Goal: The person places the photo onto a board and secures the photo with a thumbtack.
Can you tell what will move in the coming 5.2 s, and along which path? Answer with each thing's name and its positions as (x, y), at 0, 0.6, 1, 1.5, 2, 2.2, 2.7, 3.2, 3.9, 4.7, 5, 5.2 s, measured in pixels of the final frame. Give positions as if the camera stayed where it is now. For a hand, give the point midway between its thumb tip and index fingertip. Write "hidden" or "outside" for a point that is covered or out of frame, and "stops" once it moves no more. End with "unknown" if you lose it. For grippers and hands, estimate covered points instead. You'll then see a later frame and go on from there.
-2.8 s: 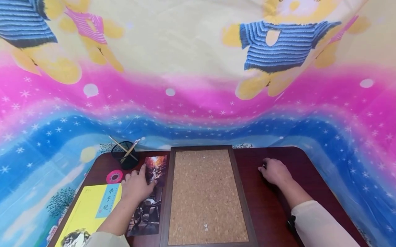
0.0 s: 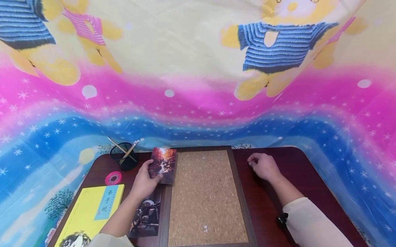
autumn forest stream photo: (163, 165) (172, 167) (178, 167) (184, 167) (189, 167) (191, 167) (196, 167) (199, 166) (203, 168) stops
small metal thumbtack: (249, 163) (244, 161) (239, 160) (232, 159) (229, 158) (227, 158) (224, 158) (220, 158) (212, 155) (205, 154) stops
left hand: (158, 168) (167, 169) (173, 169) (180, 168) (185, 168) (188, 167) (192, 169) (195, 171) (199, 173) stops
right hand: (252, 161) (246, 160) (241, 159) (235, 158) (230, 157) (229, 158) (226, 157) (221, 157) (214, 156) (207, 155) stops

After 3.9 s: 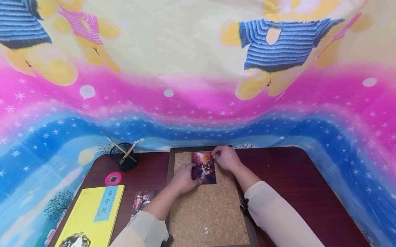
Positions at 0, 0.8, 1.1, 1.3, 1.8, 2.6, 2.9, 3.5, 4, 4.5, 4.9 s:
small metal thumbtack: (213, 156) (206, 154) (204, 154) (203, 154) stops
right hand: (215, 156) (208, 155) (206, 154) (205, 154) (205, 154) (204, 153) (204, 153) (203, 152) (205, 154) stops

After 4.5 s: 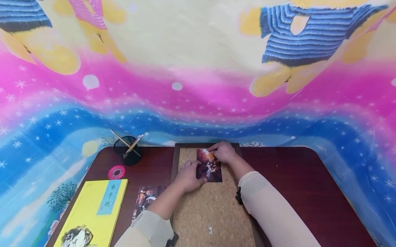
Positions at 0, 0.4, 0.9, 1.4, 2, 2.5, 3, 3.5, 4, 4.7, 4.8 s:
left hand: (205, 172) (206, 172) (205, 172) (206, 172) (205, 171) (201, 173) (195, 173) (189, 176) (178, 180) (166, 186) (164, 186)
right hand: (212, 152) (212, 152) (211, 152) (218, 152) (228, 156) (234, 160) (241, 163) (250, 167) (261, 169) (272, 173) (274, 173)

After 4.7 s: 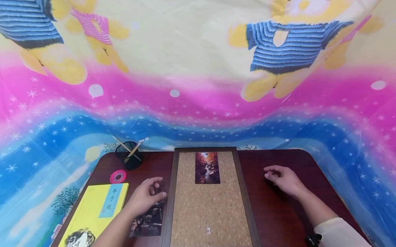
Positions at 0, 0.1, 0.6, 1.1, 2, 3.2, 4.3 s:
left hand: (165, 187) (163, 188) (153, 193) (150, 198) (149, 202) (149, 198) (150, 197)
right hand: (267, 173) (269, 174) (274, 174) (277, 173) (276, 170) (276, 170) (272, 173)

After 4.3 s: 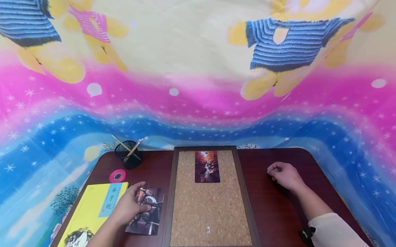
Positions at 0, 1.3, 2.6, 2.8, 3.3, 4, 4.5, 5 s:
dark sewing machine photo: (145, 210) (159, 203) (188, 204) (191, 205) (200, 205) (205, 205) (208, 206) (210, 206)
small metal thumbtack: (269, 172) (263, 175) (247, 176) (243, 176) (233, 177) (225, 178) (218, 179) (212, 182)
left hand: (149, 196) (161, 187) (184, 188) (187, 189) (195, 189) (199, 190) (202, 191) (204, 191)
right hand: (272, 172) (265, 174) (250, 176) (246, 176) (236, 178) (227, 180) (220, 180) (215, 183)

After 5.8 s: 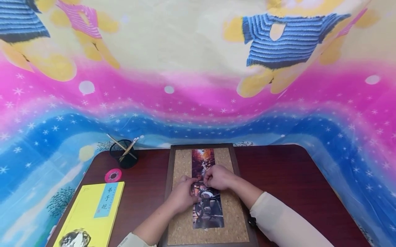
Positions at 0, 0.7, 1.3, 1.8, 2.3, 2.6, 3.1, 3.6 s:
right hand: (208, 185) (207, 185) (208, 183) (207, 184) (207, 184) (209, 184) (208, 184) (217, 182)

